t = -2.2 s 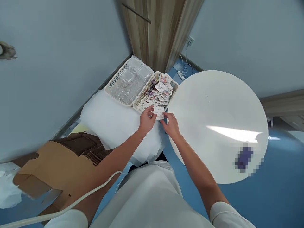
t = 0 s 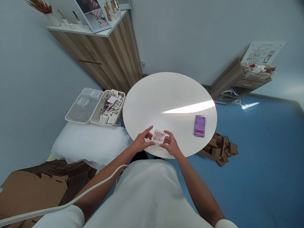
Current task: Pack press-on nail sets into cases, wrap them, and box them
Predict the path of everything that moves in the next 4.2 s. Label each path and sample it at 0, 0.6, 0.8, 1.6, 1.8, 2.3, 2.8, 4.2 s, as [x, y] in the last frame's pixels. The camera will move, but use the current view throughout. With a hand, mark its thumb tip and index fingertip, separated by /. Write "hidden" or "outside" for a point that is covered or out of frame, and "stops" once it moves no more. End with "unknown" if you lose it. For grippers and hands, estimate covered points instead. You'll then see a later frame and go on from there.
white card of pink press-on nails: [159, 137] [142, 128] [135, 124] [129, 120] [130, 121] [131, 122] [129, 120] [130, 116]
left hand: [155, 144]/[153, 126] [140, 135]/[139, 124] [134, 130]/[133, 120] [129, 126]/[127, 121] [129, 126]/[127, 121] [130, 128]/[130, 121] [128, 128]/[128, 119] [129, 133]/[127, 127]
right hand: [160, 146]/[164, 132] [146, 134]/[149, 124] [140, 131]/[142, 121] [132, 125]/[135, 121] [132, 125]/[135, 122] [134, 128]/[137, 122] [131, 126]/[135, 120] [140, 135]/[142, 128]

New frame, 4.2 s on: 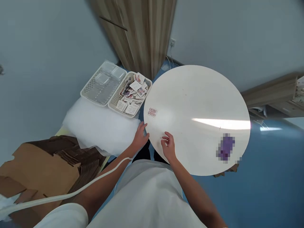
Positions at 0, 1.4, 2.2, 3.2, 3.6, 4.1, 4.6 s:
clear hinged plastic case: [102, 79] [102, 79] [100, 78] [98, 123] [124, 164] [174, 167] [194, 153]
left hand: [149, 132]/[147, 124] [89, 139]/[93, 128] [101, 86]/[98, 78] [95, 129]/[96, 123] [119, 169]/[123, 156] [166, 167]/[169, 156] [190, 160]/[186, 151]
right hand: [163, 140]/[165, 132] [112, 123]/[116, 120] [103, 83]/[108, 76] [104, 124]/[110, 112] [134, 161]/[139, 146] [183, 163]/[179, 152] [201, 150]/[199, 144]

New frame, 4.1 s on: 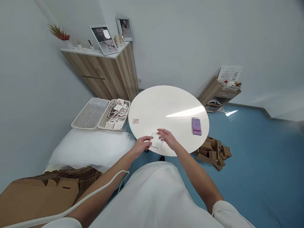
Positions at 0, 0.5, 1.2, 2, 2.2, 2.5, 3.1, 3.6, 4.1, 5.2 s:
clear hinged plastic case: [156, 141] [173, 125] [167, 126] [165, 124] [165, 123] [167, 122] [166, 122] [163, 129] [164, 132] [169, 129]
left hand: [152, 143]/[153, 138] [167, 135]/[165, 134] [162, 128]/[163, 127] [162, 138]/[163, 126] [162, 137]/[162, 126] [163, 137]/[163, 126] [161, 133]/[161, 127] [159, 141]/[160, 137] [160, 142]/[159, 137] [162, 141]/[162, 135]
right hand: [160, 133]/[157, 131] [171, 126]/[170, 124] [170, 127]/[171, 125] [168, 139]/[168, 129] [168, 137]/[167, 128] [169, 138]/[168, 129] [169, 134]/[169, 127] [172, 130]/[169, 131] [168, 142]/[168, 139] [170, 141]/[169, 137]

